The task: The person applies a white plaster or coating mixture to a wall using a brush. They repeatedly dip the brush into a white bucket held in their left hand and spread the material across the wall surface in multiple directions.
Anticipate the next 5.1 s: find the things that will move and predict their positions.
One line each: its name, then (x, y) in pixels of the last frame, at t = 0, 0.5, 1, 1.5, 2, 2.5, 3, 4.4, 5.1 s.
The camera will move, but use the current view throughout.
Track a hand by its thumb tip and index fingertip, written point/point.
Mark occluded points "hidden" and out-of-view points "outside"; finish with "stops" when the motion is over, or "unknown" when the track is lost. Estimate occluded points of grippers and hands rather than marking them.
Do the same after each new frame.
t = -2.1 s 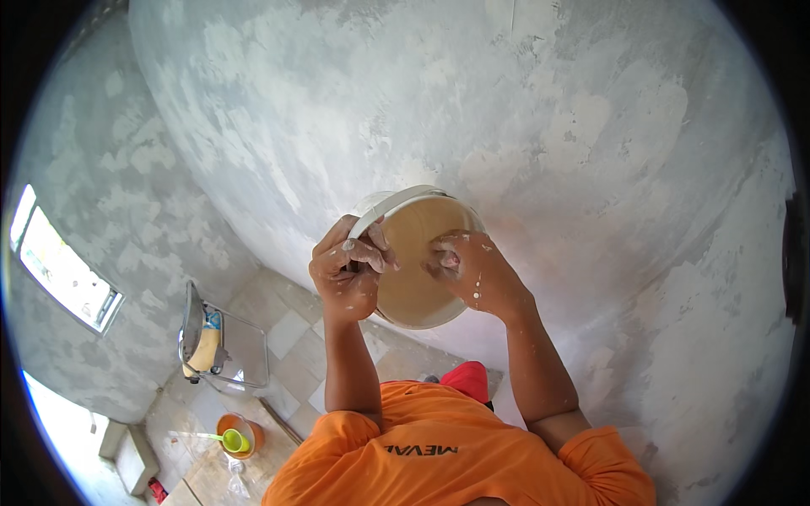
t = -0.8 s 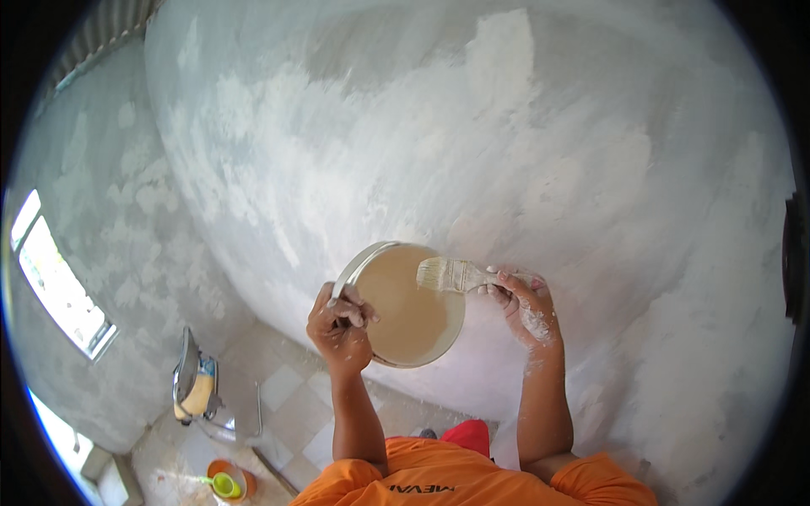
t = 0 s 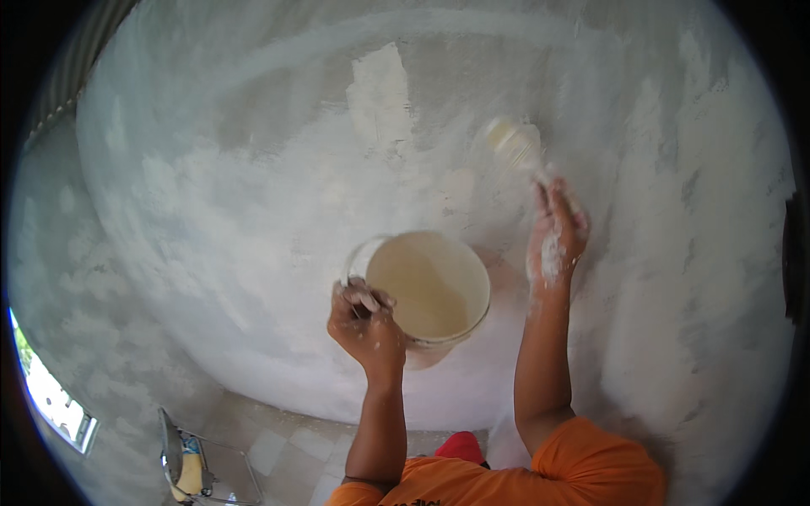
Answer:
white plastic bucket: (427, 291) (433, 255) (421, 285) (402, 315) (404, 315) (403, 315) (409, 314) (392, 342) (382, 342)
plaster-covered paintbrush: (529, 159) (580, 138) (523, 195) (561, 171) (628, 115) (586, 141) (541, 200) (402, 348) (394, 336)
left hand: (379, 307)/(371, 312) (382, 285)/(363, 290) (373, 315)/(353, 319) (350, 340)/(340, 349) (356, 340)/(344, 350) (356, 336)/(343, 342) (353, 339)/(342, 342) (348, 354)/(353, 367) (348, 355)/(347, 363)
right hand: (559, 187)/(555, 175) (582, 148)/(588, 135) (525, 208)/(528, 186) (555, 185)/(554, 172) (622, 126)/(624, 115) (599, 151)/(611, 149) (528, 218)/(534, 199) (400, 359)/(393, 348) (401, 343)/(398, 330)

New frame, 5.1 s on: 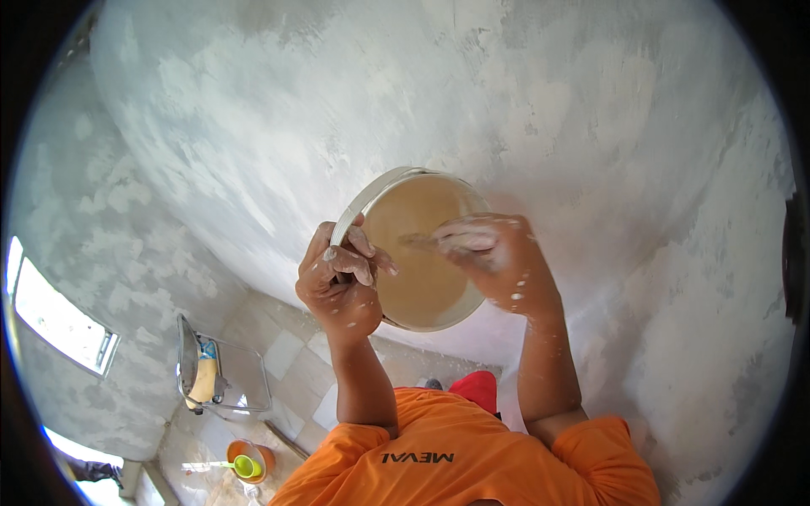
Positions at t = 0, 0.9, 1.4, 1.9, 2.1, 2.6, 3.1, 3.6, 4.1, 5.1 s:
white plastic bucket: (420, 249) (471, 133) (484, 117) (389, 125) (388, 126) (380, 122) (377, 124) (371, 136) (378, 142) (384, 147)
plaster-covered paintbrush: (439, 242) (537, 58) outside outside hidden outside outside outside (470, 18) hidden
left hand: (370, 265)/(364, 278) (363, 149)/(350, 152) (368, 123)/(341, 119) (297, 155)/(262, 163) (295, 157)/(257, 167) (291, 157)/(260, 161) (299, 159)/(280, 165) (293, 169)/(271, 175) (298, 185)/(265, 185) (301, 186)/(263, 187)
right hand: (447, 253)/(445, 233) (613, 93)/(595, 87) outside outside unknown

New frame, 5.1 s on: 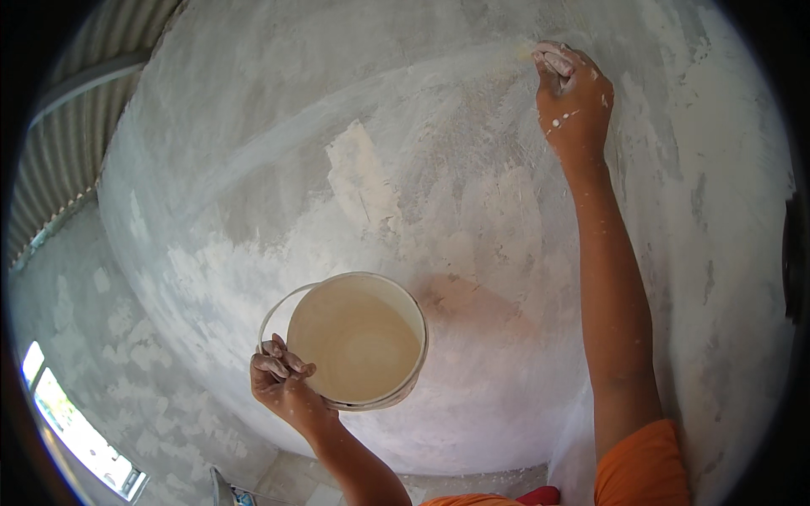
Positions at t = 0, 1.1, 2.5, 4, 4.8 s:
white plastic bucket: (357, 340) (341, 364) (345, 351) (335, 343) (322, 338)
plaster-covered paintbrush: (543, 56) (362, 371) (401, 295) (535, 101) (495, 116)
left hand: (307, 374)/(282, 377) (303, 383)/(283, 393) (300, 374)/(280, 381) (292, 363)/(278, 371) (282, 370)/(266, 377)
right hand: (527, 72)/(534, 59) (368, 379)/(358, 369) (441, 289)/(433, 293) (537, 121)/(542, 109) (494, 136)/(496, 114)

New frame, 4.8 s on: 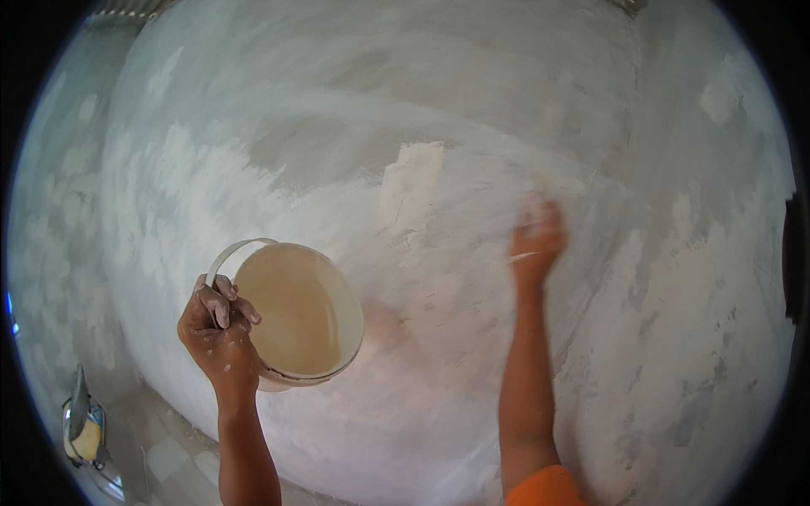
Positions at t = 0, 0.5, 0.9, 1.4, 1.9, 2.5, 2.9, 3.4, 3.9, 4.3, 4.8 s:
white plastic bucket: (296, 314) (294, 315) (294, 317) (298, 315) (302, 328) (308, 333) (313, 335) (305, 353) (295, 334) (247, 258) (253, 303)
plaster-covered paintbrush: (537, 202) (548, 195) (429, 230) (484, 239) (572, 189) (514, 233) (538, 222) (438, 313) (327, 352) (266, 340) (327, 341)
left hand: (239, 324)/(223, 324) (238, 326)/(228, 327) (236, 326)/(224, 326) (241, 327)/(226, 327) (242, 333)/(228, 330) (248, 335)/(230, 333) (252, 339)/(235, 337) (240, 352)/(229, 348) (239, 330)/(224, 321) (203, 260)/(192, 255) (207, 304)/(186, 290)
right hand: (526, 217)/(538, 201) (551, 199)/(557, 195) (433, 250)/(430, 234) (477, 255)/(481, 236) (557, 205)/(567, 194) (515, 237)/(518, 228) (528, 235)/(531, 223) (474, 314)/(467, 307) (336, 367)/(324, 354) (264, 354)/(260, 342) (366, 327)/(365, 334)

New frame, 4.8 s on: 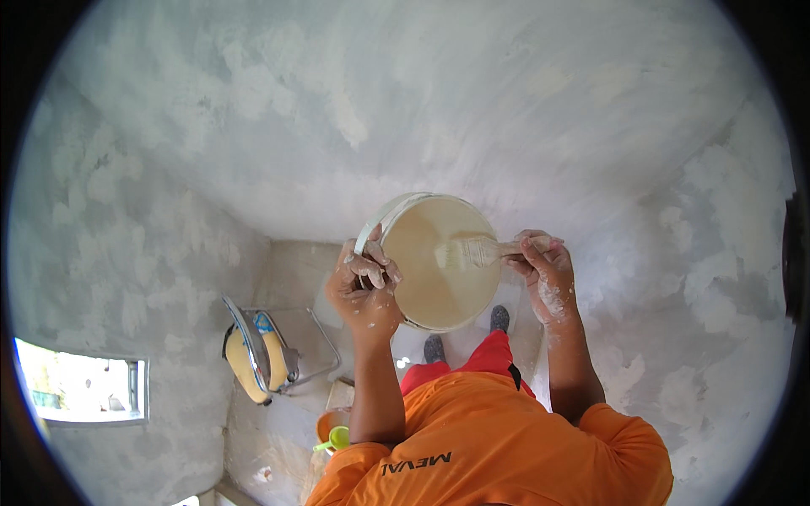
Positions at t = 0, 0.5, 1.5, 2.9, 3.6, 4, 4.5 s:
white plastic bucket: (437, 262) (470, 150) outside outside outside outside outside
plaster-covered paintbrush: (491, 250) (563, 155) hidden hidden hidden hidden hidden
left hand: (391, 275)/(375, 284) (395, 149)/(386, 153) outside unknown
right hand: (525, 240)/(520, 237) (606, 176)/(595, 161) unknown

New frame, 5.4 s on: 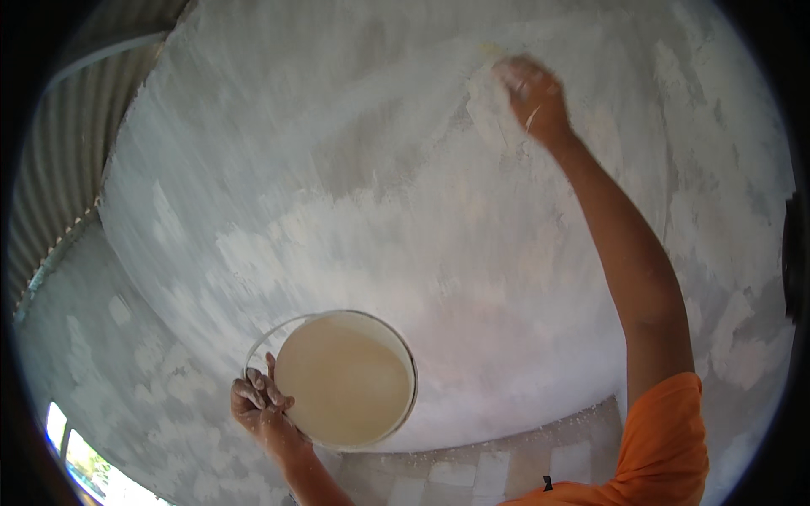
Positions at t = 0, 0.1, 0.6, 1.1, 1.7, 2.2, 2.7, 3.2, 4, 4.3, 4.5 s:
white plastic bucket: (344, 379) (350, 376) (363, 382) (361, 382) (365, 378) (366, 385) (371, 385) (386, 398) (356, 423) (341, 428) (332, 427)
plaster-covered paintbrush: (504, 67) (477, 126) (515, 71) (486, 119) (459, 199) (457, 162) (508, 63) (429, 281) (376, 428) (376, 442) (361, 443)
left hand: (290, 405)/(257, 404) (293, 403)/(259, 404) (296, 404)/(264, 406) (302, 398)/(274, 406) (302, 402)/(271, 408) (302, 411)/(267, 415) (310, 414)/(273, 419) (327, 398)/(308, 395) (330, 433)/(318, 426) (316, 440)/(303, 436) (309, 435)/(295, 434)
right hand: (501, 91)/(492, 80) (488, 153)/(476, 142) (506, 97)/(500, 82) (500, 122)/(492, 115) (465, 197)/(461, 195) (460, 201)/(452, 189) (496, 88)/(496, 71) (445, 274)/(443, 269) (381, 436)/(370, 428) (382, 448)/(373, 443) (363, 450)/(356, 444)

